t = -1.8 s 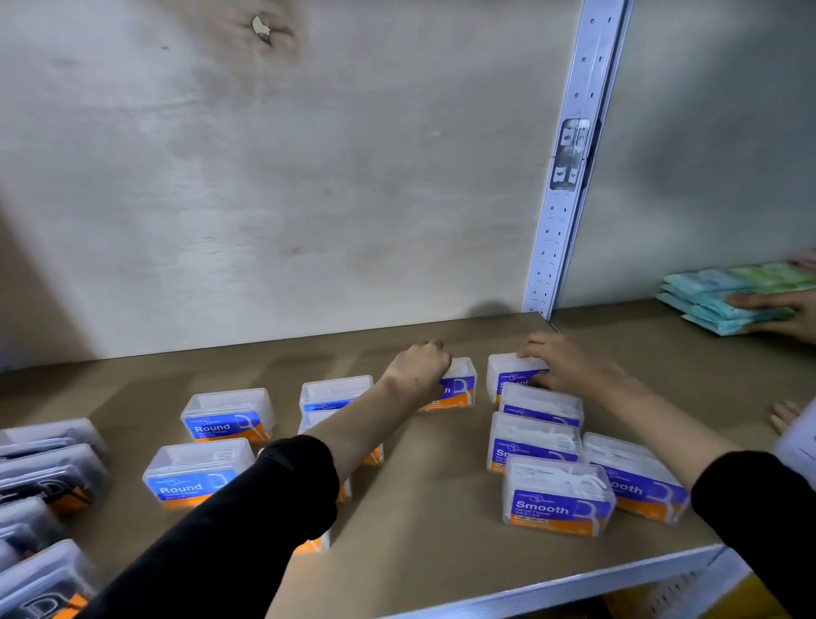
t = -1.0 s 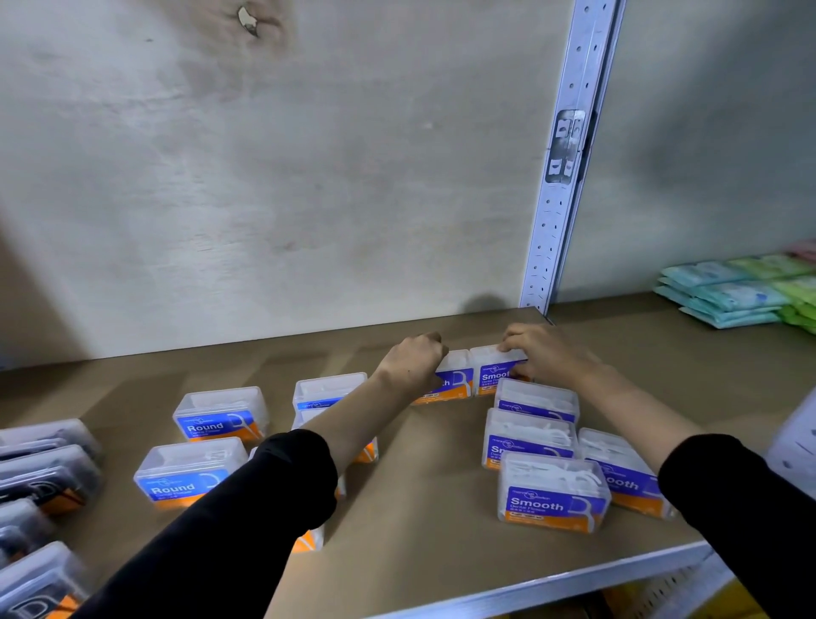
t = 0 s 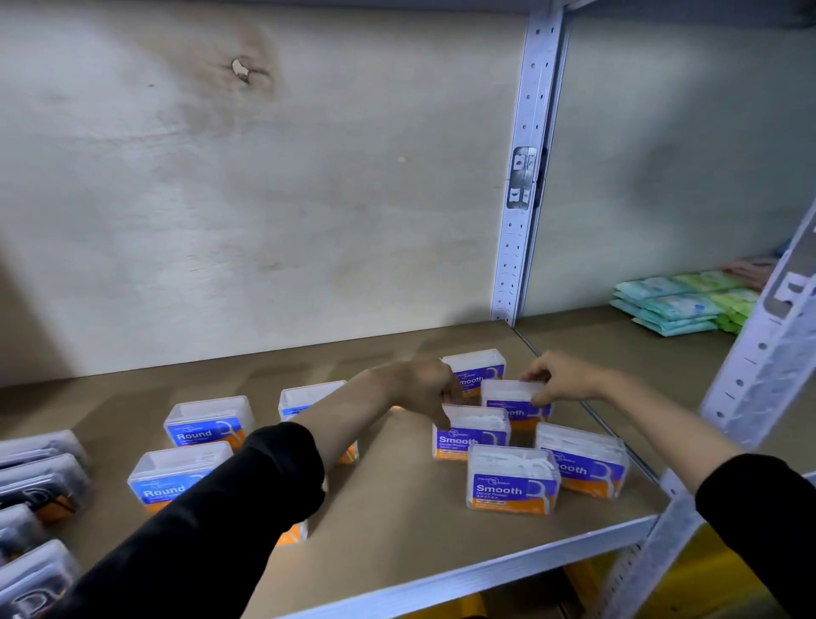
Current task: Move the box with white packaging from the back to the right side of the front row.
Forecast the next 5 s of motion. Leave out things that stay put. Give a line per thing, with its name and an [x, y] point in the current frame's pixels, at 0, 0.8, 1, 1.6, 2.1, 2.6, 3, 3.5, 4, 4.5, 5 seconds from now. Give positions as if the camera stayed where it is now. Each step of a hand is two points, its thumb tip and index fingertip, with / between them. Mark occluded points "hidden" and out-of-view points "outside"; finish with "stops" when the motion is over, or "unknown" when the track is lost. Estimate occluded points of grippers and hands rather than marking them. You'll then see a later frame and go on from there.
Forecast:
purple Smooth floss box: [515, 402] [485, 400] [479, 398] [480, 397] [480, 395] [485, 395] [478, 381] stops
purple Smooth floss box: [471, 431] [431, 415] [426, 409] [426, 405] [427, 403] [432, 401] [424, 388] stops
purple Smooth floss box: [513, 480] [513, 480] [513, 480] [513, 480] [513, 480] [513, 480] [510, 482] [437, 445] [435, 440] [435, 433] [435, 427]
purple Smooth floss box: [584, 462] [584, 462] [584, 462] [584, 462] [584, 462] [584, 462] [580, 462] [518, 427] [497, 430] [493, 425] [490, 418]
left hand: [450, 422]/[457, 400] [424, 415]/[422, 386] [420, 410]/[416, 380] [419, 400]/[417, 376] [421, 400]/[420, 374] [451, 400]/[454, 369] [530, 482]/[526, 436] [451, 437]/[447, 403] [427, 434]/[433, 397] [423, 427]/[430, 398] [426, 424]/[431, 391]
right hand: [528, 399]/[514, 385] [488, 392]/[474, 369] [482, 391]/[470, 365] [480, 389]/[469, 365] [481, 388]/[470, 365] [511, 390]/[502, 372] [577, 460]/[565, 424] [524, 421]/[504, 391] [504, 432]/[485, 389] [500, 421]/[487, 384] [498, 411]/[483, 379]

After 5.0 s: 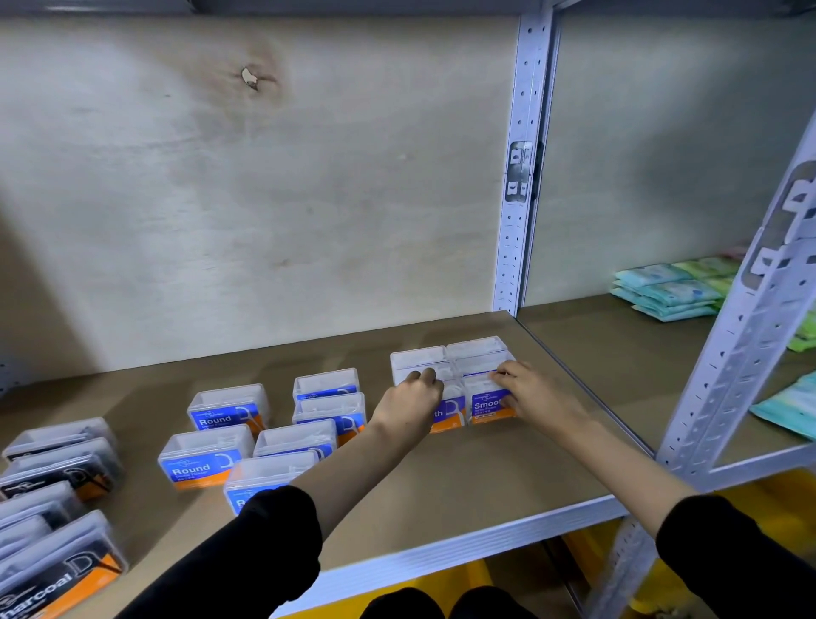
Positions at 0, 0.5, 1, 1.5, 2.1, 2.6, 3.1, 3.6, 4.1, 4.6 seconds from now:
left hand: [432, 405]/[436, 376] [432, 405]/[438, 372] [442, 409]/[437, 363] [451, 409]/[432, 335] [449, 407]/[432, 347] [449, 406]/[433, 342] [422, 350]/[407, 334] [394, 370]/[385, 366] stops
right hand: [500, 392]/[485, 363] [498, 390]/[484, 359] [492, 400]/[485, 352] [484, 406]/[468, 322] [477, 399]/[455, 330] [475, 401]/[455, 329] [512, 338]/[511, 323] [515, 345]/[506, 343] [511, 343]/[493, 352] [513, 344]/[495, 350]

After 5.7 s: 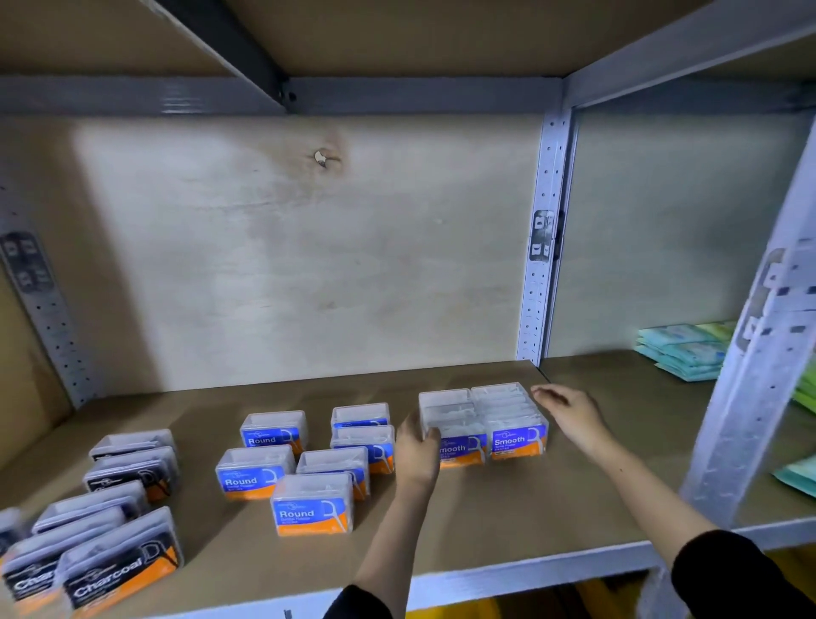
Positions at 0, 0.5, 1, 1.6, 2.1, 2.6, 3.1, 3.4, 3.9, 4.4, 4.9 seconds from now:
blue Round floss box: [274, 431] [274, 431] [274, 431] [277, 431] [285, 425] [284, 421] [281, 420] [280, 420] [270, 410] stops
blue Round floss box: [360, 416] [360, 416] [360, 416] [357, 418] [344, 412] [338, 412] [333, 413] [332, 412] [324, 403] stops
blue Round floss box: [255, 472] [255, 472] [255, 472] [255, 472] [255, 472] [255, 472] [255, 472] [255, 472] [255, 472] [266, 454] [276, 446]
blue Round floss box: [365, 447] [365, 447] [365, 447] [365, 447] [365, 447] [365, 447] [365, 447] [365, 447] [363, 443] [350, 430] [336, 430]
left hand: [433, 427]/[419, 412] [407, 447]/[422, 458] [302, 432]/[305, 439] [267, 432]/[280, 404] [280, 418]/[289, 392] [282, 417]/[293, 396] [282, 417]/[294, 396] [279, 418]/[293, 396] [269, 440]/[276, 426] [259, 459]/[274, 433] [271, 446]/[287, 411]
right hand: [539, 394]/[532, 390] [467, 423]/[461, 419] [376, 420]/[374, 406] [361, 421]/[353, 404] [346, 412]/[342, 388] [345, 411]/[338, 393] [340, 410]/[334, 391] [340, 410]/[334, 392] [364, 430]/[356, 414] [363, 433]/[354, 419] [347, 433]/[341, 408]

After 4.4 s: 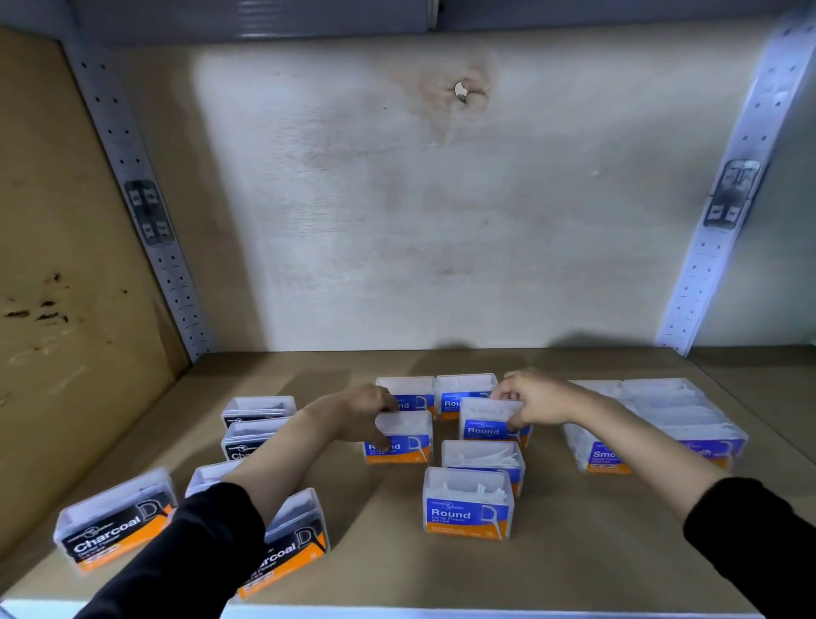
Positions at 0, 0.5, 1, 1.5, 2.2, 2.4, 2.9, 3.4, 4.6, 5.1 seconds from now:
blue Round floss box: [398, 437] [410, 430] [414, 422] [413, 420] [407, 406] stops
blue Round floss box: [493, 420] [475, 418] [474, 417] [472, 417] [472, 404] stops
blue Round floss box: [483, 459] [483, 459] [483, 459] [483, 459] [483, 457] [488, 460] [501, 449] [480, 445] stops
blue Round floss box: [468, 503] [468, 503] [468, 503] [468, 503] [467, 504] [448, 497] [404, 467] [410, 450] [404, 443] [404, 443]
left hand: [389, 441]/[398, 411] [403, 428]/[413, 390] [398, 417]/[406, 393] [396, 416]/[406, 395] [441, 502]/[448, 450] [422, 491]/[431, 450] [394, 463]/[407, 421] [393, 443]/[403, 417] [370, 371]/[372, 367] [352, 378]/[361, 376]
right hand: [505, 424]/[490, 406] [484, 421]/[471, 391] [486, 409]/[470, 389] [487, 407]/[469, 388] [502, 472]/[481, 450] [511, 466]/[492, 436] [514, 453]/[496, 412] [494, 433]/[473, 408] [518, 380]/[509, 377] [521, 387]/[511, 379]

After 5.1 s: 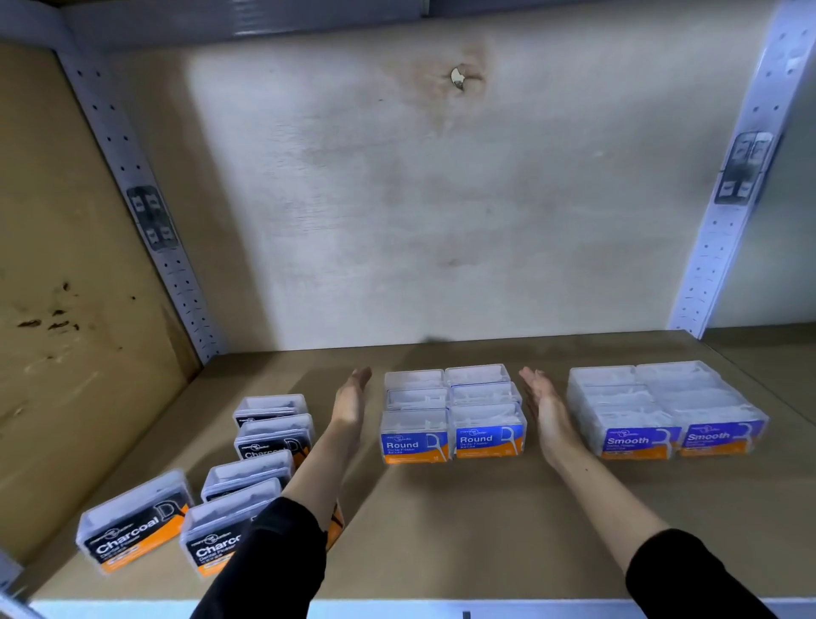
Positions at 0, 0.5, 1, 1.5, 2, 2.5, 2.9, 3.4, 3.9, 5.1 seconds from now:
left hand: [361, 373]/[369, 371] [382, 374]/[408, 380] [390, 381]/[416, 393] [388, 378]/[414, 391] [386, 377]/[410, 390] [382, 369]/[385, 373] [378, 370]/[382, 358] [327, 426]/[335, 411] [229, 499]/[238, 480] [243, 413]/[263, 386]
right hand: [532, 375]/[521, 368] [527, 369]/[515, 364] [519, 370]/[491, 371] [517, 372]/[490, 372] [515, 371]/[489, 370] [514, 360]/[514, 357] [519, 371]/[514, 359] [459, 432]/[454, 417] [353, 474]/[347, 453] [305, 439]/[304, 408]

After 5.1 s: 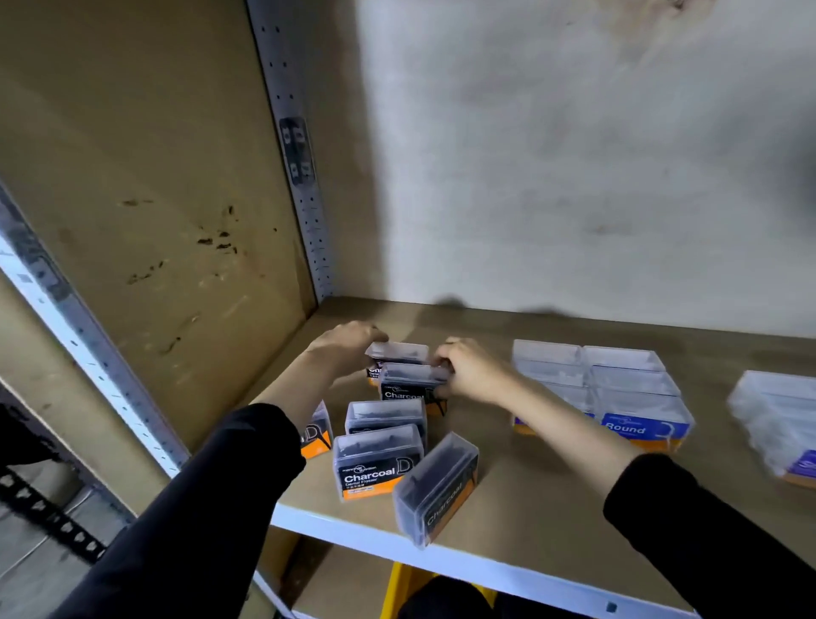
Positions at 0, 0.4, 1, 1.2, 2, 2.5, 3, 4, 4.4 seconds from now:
black Charcoal floss box: [396, 355] [371, 359] [373, 352] [372, 351] [362, 344] stops
black Charcoal floss box: [416, 387] [435, 375] [424, 358] [421, 355] [408, 344] stops
black Charcoal floss box: [386, 416] [386, 416] [386, 416] [386, 416] [386, 416] [387, 417] [425, 392] [421, 373] [419, 370]
black Charcoal floss box: [315, 433] [315, 433] [315, 433] [315, 433] [315, 433] [285, 438] [325, 394] [364, 373] [364, 370]
left hand: [369, 356]/[385, 332] [349, 354]/[364, 325] [352, 343]/[365, 334] [351, 343]/[366, 333] [339, 364]/[341, 361] [286, 442]/[291, 403] [319, 395]/[330, 361] [342, 367]/[363, 345] [346, 364]/[364, 340]
right hand: [433, 392]/[430, 361] [450, 380]/[445, 346] [444, 353]/[436, 339] [440, 351]/[433, 337] [394, 397]/[382, 377] [396, 419]/[379, 398] [437, 393]/[434, 372] [440, 363]/[426, 349] [437, 361]/[424, 347]

